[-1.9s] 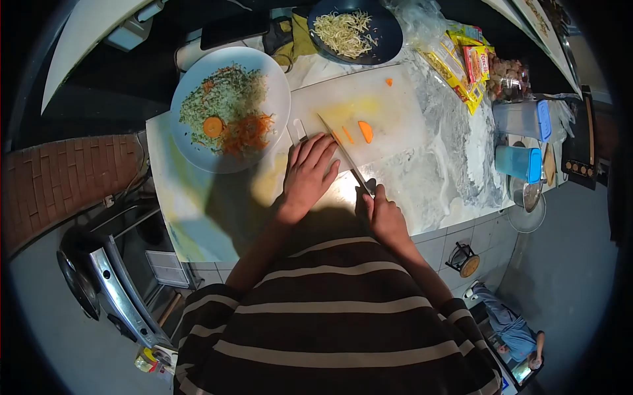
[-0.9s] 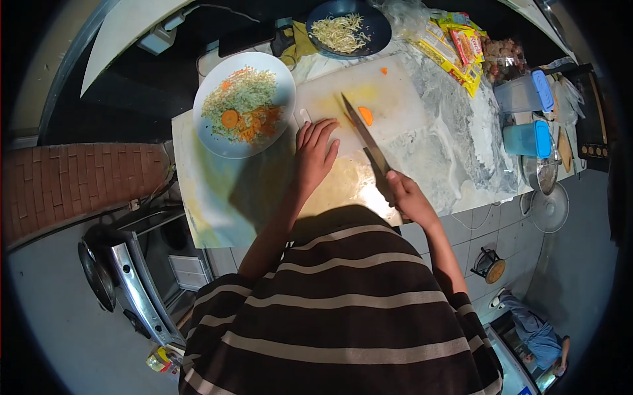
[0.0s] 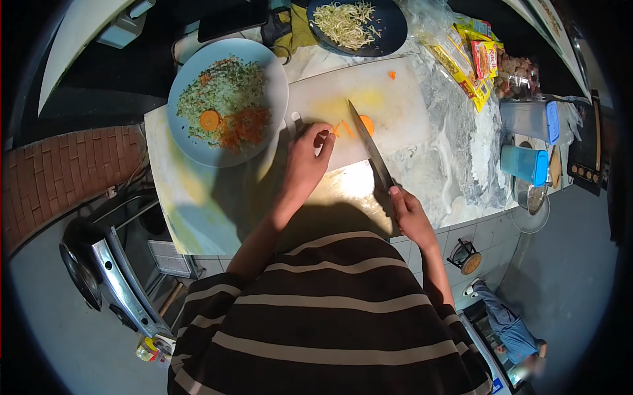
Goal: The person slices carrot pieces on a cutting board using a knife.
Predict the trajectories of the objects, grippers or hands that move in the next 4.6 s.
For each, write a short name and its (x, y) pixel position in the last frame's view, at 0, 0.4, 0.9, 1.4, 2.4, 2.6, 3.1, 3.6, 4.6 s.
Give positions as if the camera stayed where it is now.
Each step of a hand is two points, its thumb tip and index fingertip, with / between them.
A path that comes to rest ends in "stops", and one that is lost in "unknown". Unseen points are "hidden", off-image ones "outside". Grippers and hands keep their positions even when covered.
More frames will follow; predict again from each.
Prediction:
kitchen knife: (376, 156) (363, 166) (336, 175) (310, 170) (424, 182) (426, 181) (417, 180) (414, 192) (391, 178)
bunch of thin carrot strips: (334, 129) (338, 131) (308, 132) hidden hidden hidden hidden hidden hidden
half-round carrot slice: (367, 124) (367, 124) (367, 124) (367, 124) (367, 124) (367, 124) (367, 124) (367, 124) (382, 143)
left hand: (332, 136)/(329, 126) (341, 145)/(323, 117) (317, 140)/(296, 115) (232, 133)/(220, 121) (231, 32)/(218, 31) (227, 31)/(214, 33) (338, 110)/(326, 85) (373, 157)/(378, 124) (383, 152)/(390, 137)
right hand: (394, 185)/(390, 202) (380, 193)/(374, 212) (361, 198)/(365, 218) (341, 199)/(348, 218) (431, 207)/(418, 226) (431, 207)/(419, 226) (424, 208)/(405, 214) (419, 224)/(400, 218) (399, 212)/(387, 211)

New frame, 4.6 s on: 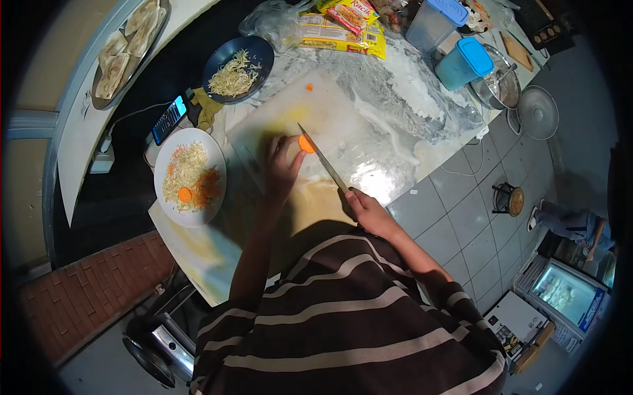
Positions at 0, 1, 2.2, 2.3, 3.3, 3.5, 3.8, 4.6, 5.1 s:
kitchen knife: (327, 166) (326, 162) (324, 158) (324, 158) (329, 149) (336, 152) (328, 152) (325, 153) (359, 149)
left hand: (304, 150)/(298, 135) (307, 152)/(297, 138) (306, 153)/(298, 141) (306, 153)/(298, 141) (305, 158)/(296, 143) (307, 157)/(301, 141) (308, 160)/(298, 143) (291, 160)/(260, 140) (288, 157)/(256, 141)
right hand: (348, 190)/(348, 195) (348, 192)/(353, 193) (346, 182)/(351, 179) (346, 182)/(350, 180) (350, 175)/(356, 179) (356, 179)/(359, 184) (349, 178)/(354, 178) (350, 178)/(355, 181) (381, 178)/(385, 185)

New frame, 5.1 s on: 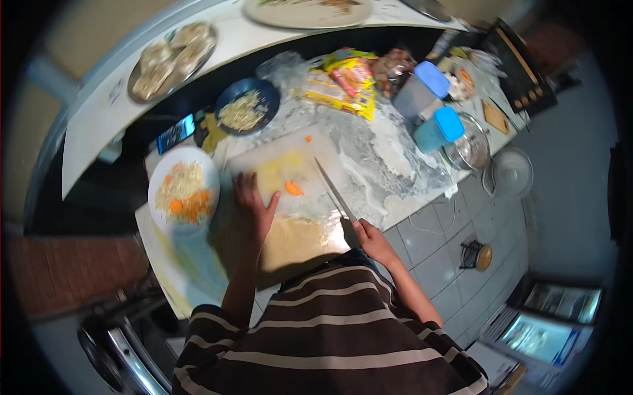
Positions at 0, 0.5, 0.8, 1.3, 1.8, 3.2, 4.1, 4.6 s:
kitchen knife: (337, 196) (318, 189) (318, 199) (318, 208) (320, 212) (321, 208) (325, 207) (324, 203)
white plastic cutting board: (284, 172) (288, 197) (283, 211) stops
half-round carrot slice: (293, 189) (293, 189) (293, 189) (299, 219) stops
left hand: (276, 193)/(252, 173) (284, 221)/(250, 219) (292, 237)/(259, 242) (314, 235)/(290, 229) (322, 228)/(301, 223) (325, 227)/(302, 221) (324, 221)/(303, 218) (325, 220)/(303, 218)
right hand: (353, 222)/(355, 229) (342, 196)/(346, 204) (343, 199)/(352, 203) (341, 213)/(342, 212) (346, 214)/(342, 208) (350, 208)/(350, 203) stops

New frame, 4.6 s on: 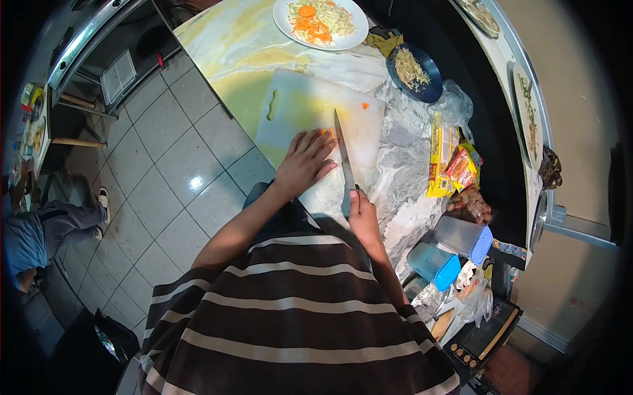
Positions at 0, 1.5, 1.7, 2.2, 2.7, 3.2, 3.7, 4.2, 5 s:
kitchen knife: (346, 162) (340, 158) (340, 164) (339, 163) (340, 162) (340, 162) (343, 157) (357, 164) (347, 178)
left hand: (335, 163)/(333, 139) (332, 161)/(330, 138) (347, 141)/(346, 115) (375, 125)/(385, 101) (341, 107)/(344, 89) (326, 161)/(331, 144) (329, 161)/(332, 141) (333, 146)/(337, 129) (341, 140)/(336, 131)
right hand: (352, 190)/(353, 188) (348, 189)/(354, 185) (347, 189)/(353, 184) (347, 190)/(352, 185) (345, 191)/(354, 189) (350, 193)/(354, 190) (349, 193)/(356, 189) (361, 192)/(351, 203) (355, 198)/(349, 214)

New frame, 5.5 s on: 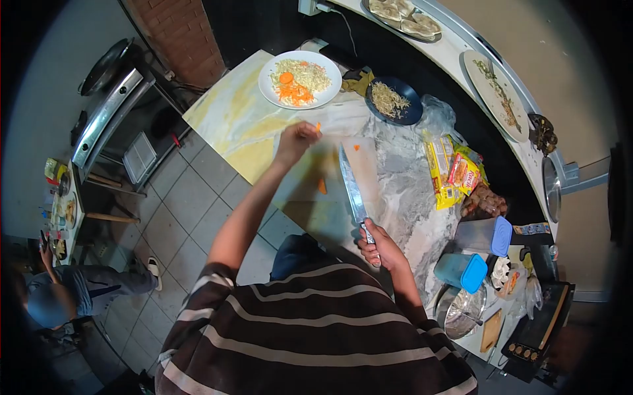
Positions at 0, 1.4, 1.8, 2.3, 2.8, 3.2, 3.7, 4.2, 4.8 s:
kitchen knife: (355, 196) (343, 204) (341, 204) (343, 201) (337, 200) stops
left hand: (315, 132)/(316, 131) (321, 190)/(314, 176) (322, 203)/(316, 184) stops
right hand: (367, 216)/(365, 235) (358, 230)/(354, 239) (356, 224)/(356, 236) (353, 227)/(353, 233) (348, 227)/(349, 229) stops

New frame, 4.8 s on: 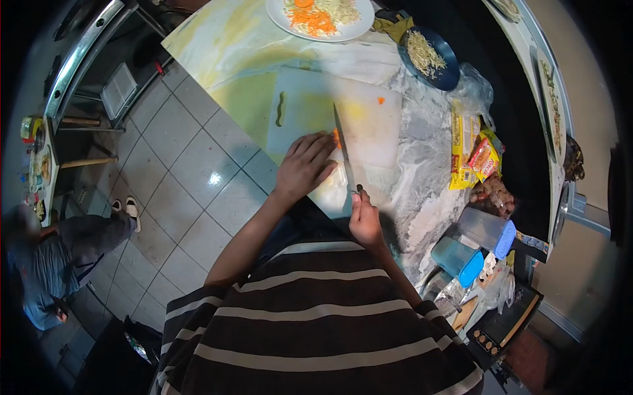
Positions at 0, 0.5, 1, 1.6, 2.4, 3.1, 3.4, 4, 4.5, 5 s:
left hand: (334, 162)/(334, 140) (318, 147)/(313, 146) (320, 144)/(316, 141) (335, 158)/(335, 142) stops

